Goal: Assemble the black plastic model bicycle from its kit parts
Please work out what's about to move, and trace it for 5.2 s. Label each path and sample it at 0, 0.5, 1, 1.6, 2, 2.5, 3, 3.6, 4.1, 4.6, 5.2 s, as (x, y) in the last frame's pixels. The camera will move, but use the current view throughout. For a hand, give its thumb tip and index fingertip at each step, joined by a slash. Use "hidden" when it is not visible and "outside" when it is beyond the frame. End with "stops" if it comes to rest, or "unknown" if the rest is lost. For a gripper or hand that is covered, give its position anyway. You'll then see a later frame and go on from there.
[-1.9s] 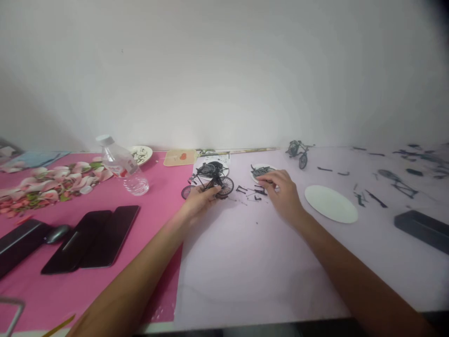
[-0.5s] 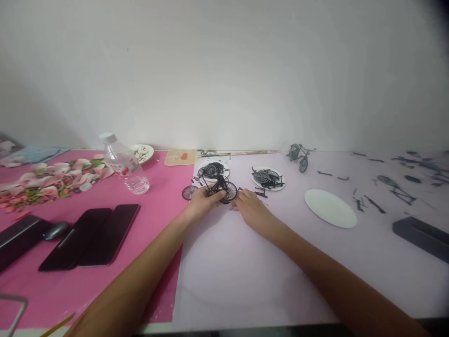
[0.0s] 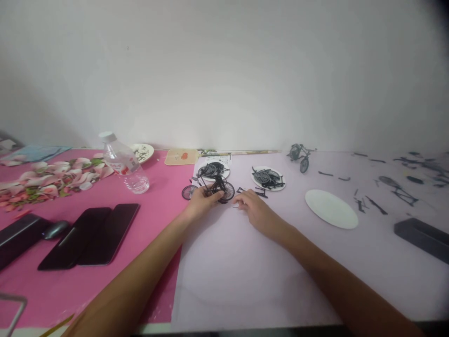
black model bicycle frame: (213, 186) (223, 193) (224, 194) (224, 194) (223, 193) (224, 194) (228, 195) stops
black spoked model wheel: (227, 192) (235, 200) (236, 201) stops
thin silver metal pin: (235, 207) (245, 194) (248, 197) (247, 194) (245, 194) hidden hidden (251, 191) (252, 199) (248, 201) (244, 203)
left hand: (226, 191)/(223, 188) (234, 198)/(234, 194) (238, 208)/(236, 197) (238, 206)/(236, 193) (239, 210)/(236, 194) (240, 210)/(235, 195) (243, 212)/(239, 201) (240, 205)/(238, 198) (240, 205)/(238, 196) (241, 205)/(238, 198) (243, 206)/(239, 196)
right hand: (242, 202)/(234, 205) (243, 194)/(240, 198) (242, 195)/(239, 198) (248, 192)/(245, 193) (247, 195)/(243, 196) (240, 208)/(238, 206) (239, 205)/(236, 209) (257, 193)/(250, 195) (248, 197)/(242, 195) (243, 201)/(242, 203) (240, 206)/(243, 205)

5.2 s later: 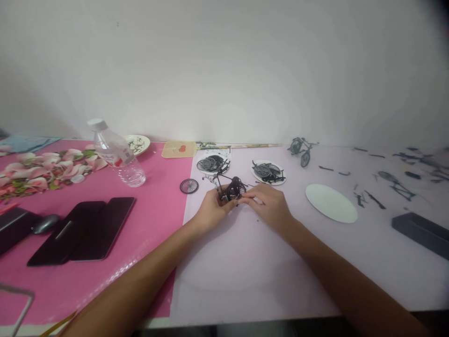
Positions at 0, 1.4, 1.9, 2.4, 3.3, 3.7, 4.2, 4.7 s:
black model bicycle frame: (228, 188) hidden (233, 185) (234, 187) (235, 190) (237, 192) (239, 189) (241, 188)
black spoked model wheel: (239, 196) (246, 204) stops
thin silver metal pin: (246, 197) (244, 185) (243, 185) (245, 186) hidden hidden hidden hidden
right hand: (240, 200)/(243, 199) (244, 189)/(252, 201) (246, 187)/(246, 199) (246, 187)/(247, 201) (246, 191)/(246, 199) (248, 188)/(251, 206) (245, 190)/(244, 203) (246, 190)/(246, 205)

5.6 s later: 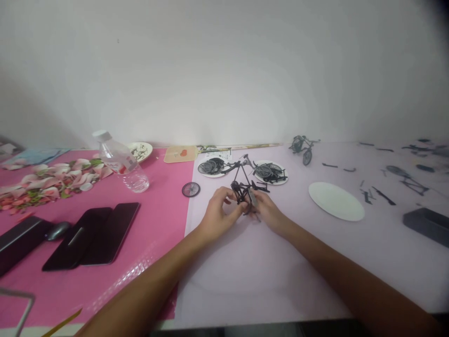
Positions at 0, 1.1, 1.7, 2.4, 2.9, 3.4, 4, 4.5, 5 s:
left hand: (244, 203)/(238, 201) (242, 199)/(237, 198) (244, 199)/(240, 199) (236, 191)/(231, 187) (241, 197)/(240, 195) (243, 197)/(239, 196) (236, 193)/(240, 191) (235, 192)/(237, 185) (232, 191)/(237, 189)

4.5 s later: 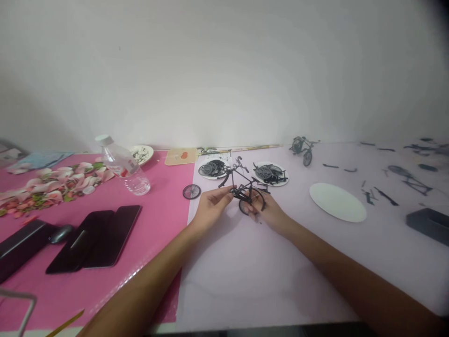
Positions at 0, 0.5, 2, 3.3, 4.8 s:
black model bicycle frame: (243, 188) (241, 189) (238, 191) (234, 192) (238, 189)
left hand: (235, 194)/(237, 187) (233, 193)/(237, 191) (229, 193)/(234, 196) (229, 195)/(232, 192) (245, 203)/(236, 192)

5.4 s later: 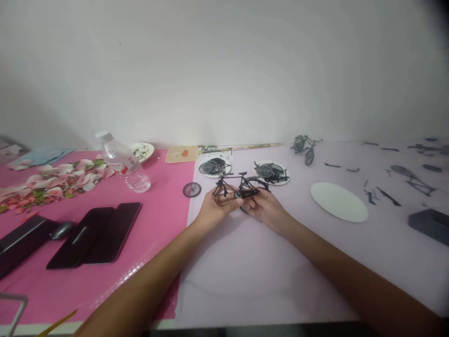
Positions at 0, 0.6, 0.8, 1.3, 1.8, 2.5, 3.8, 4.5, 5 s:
black model bicycle frame: (239, 188) (236, 187) (235, 186) (230, 182) (220, 177) (221, 179) (228, 185) (230, 186) (230, 188)
black spoked model wheel: (249, 206) (249, 206) (249, 206) (249, 206) (248, 204) (252, 191) (243, 190) stops
left hand: (245, 201)/(237, 190) (246, 202)/(235, 192) (243, 200)/(232, 191) (232, 188)/(222, 184) (224, 180)/(212, 177) (225, 181)/(213, 179) (238, 196)/(224, 183) (239, 198)/(224, 186) (239, 198)/(225, 188)
right hand: (249, 192)/(250, 196) (247, 194)/(248, 199) (247, 194)/(246, 199) (245, 192)/(243, 195) (243, 212)/(243, 199) (257, 182)/(257, 181) (249, 192)/(251, 194) (246, 195)/(252, 199) (245, 196)/(251, 201)

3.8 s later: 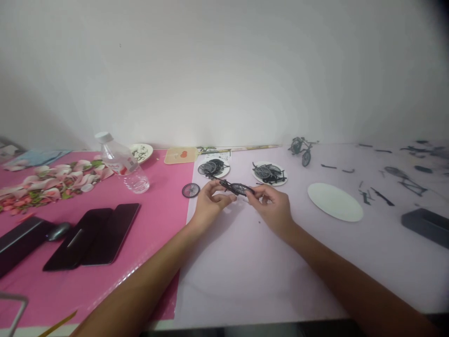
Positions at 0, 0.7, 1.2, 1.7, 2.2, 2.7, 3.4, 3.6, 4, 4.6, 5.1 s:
left hand: (237, 196)/(223, 184) (237, 198)/(223, 186) (238, 199)/(224, 188) (238, 198)/(226, 188) (239, 199)/(228, 186) (240, 199)/(229, 185) (240, 198)/(230, 185) (235, 192)/(231, 185) (233, 189)/(232, 186) (230, 186)/(233, 185) (235, 188)/(236, 186)
right hand: (248, 193)/(250, 194) (245, 196)/(251, 199) (243, 197)/(250, 201) (243, 197)/(248, 201) (243, 197)/(248, 200) (242, 198)/(245, 197) (235, 205)/(239, 188) (238, 201)/(240, 189) (239, 201)/(239, 191) (241, 200)/(241, 188) (242, 197)/(243, 186)

